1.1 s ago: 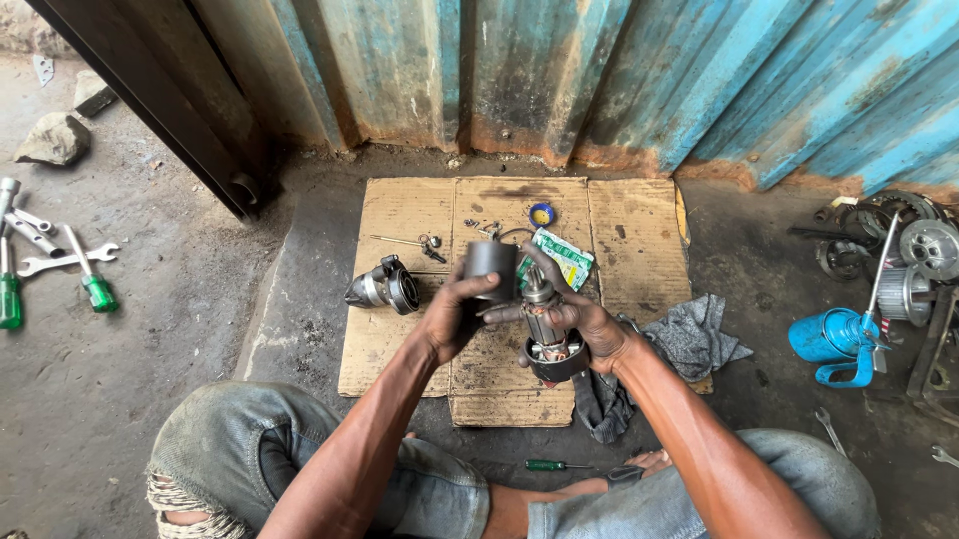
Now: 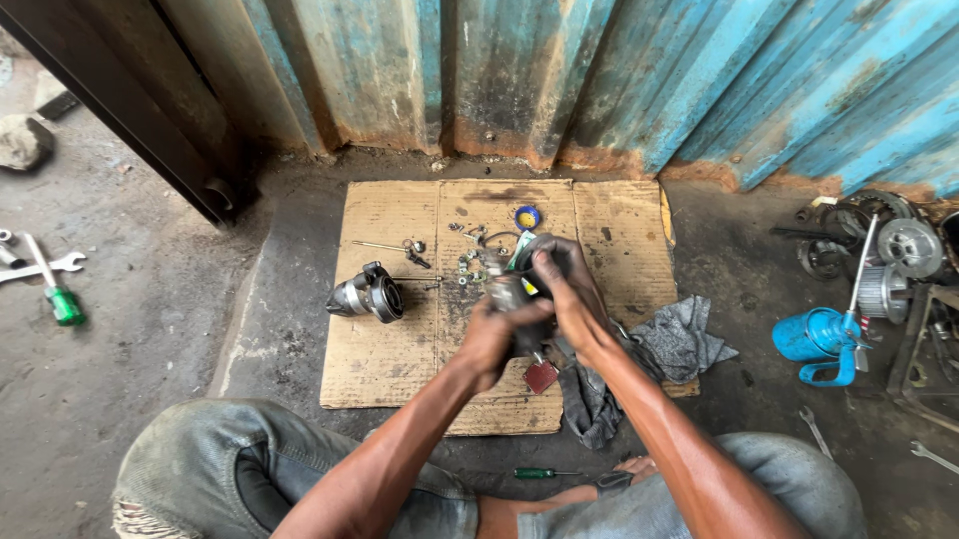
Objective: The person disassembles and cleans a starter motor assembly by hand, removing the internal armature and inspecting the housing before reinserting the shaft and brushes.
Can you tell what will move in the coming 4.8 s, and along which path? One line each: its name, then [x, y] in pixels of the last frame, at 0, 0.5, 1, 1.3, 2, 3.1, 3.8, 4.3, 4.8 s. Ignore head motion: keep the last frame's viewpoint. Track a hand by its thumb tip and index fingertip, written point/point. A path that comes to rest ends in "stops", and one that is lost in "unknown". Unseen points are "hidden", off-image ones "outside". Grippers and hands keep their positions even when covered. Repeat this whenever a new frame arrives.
dark cylindrical motor housing: [536, 264] [596, 245] [586, 271] [572, 281] [558, 314] [510, 289] [498, 284] [499, 283] [499, 291]
starter armature with brush holder: [515, 307] [465, 301] [466, 314] [469, 316] [475, 327] stops
left hand: [544, 303]/[535, 293] [482, 280]/[494, 287] [482, 295]/[500, 293] [486, 300]/[507, 291] [494, 308]/[510, 300] [488, 311]/[516, 294] [478, 303]/[508, 293] [475, 303]/[502, 291] [482, 309]/[510, 298]
right hand: [535, 253]/[536, 241] [640, 269]/[584, 235] [613, 243]/[563, 255] [595, 244]/[547, 262] [546, 273]/[537, 287] [524, 290]/[545, 270] [532, 284]/[521, 264] [524, 302]/[524, 268] [527, 302]/[525, 264]

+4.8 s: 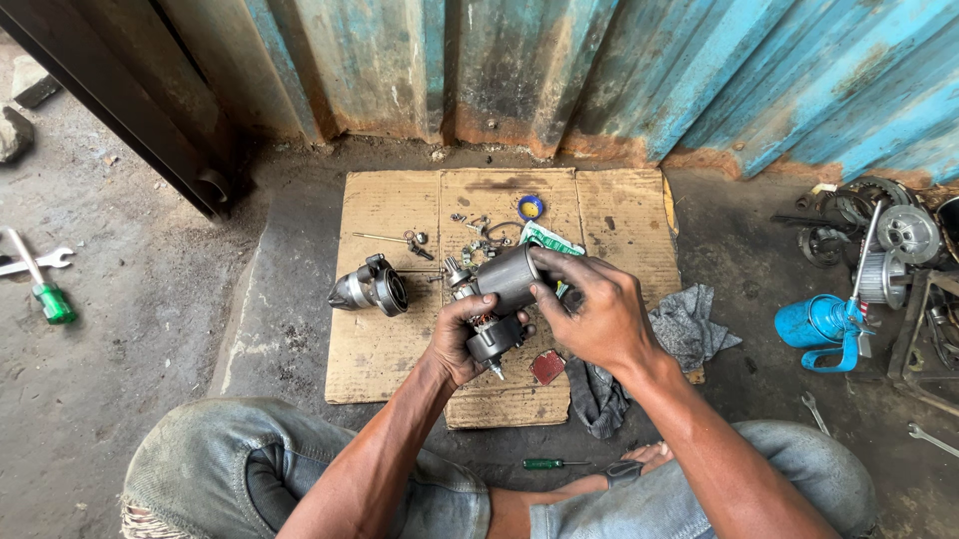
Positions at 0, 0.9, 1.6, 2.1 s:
right hand: [539, 290]/[537, 252] [543, 293]/[547, 256] [551, 301]/[549, 244] [560, 265]/[560, 257]

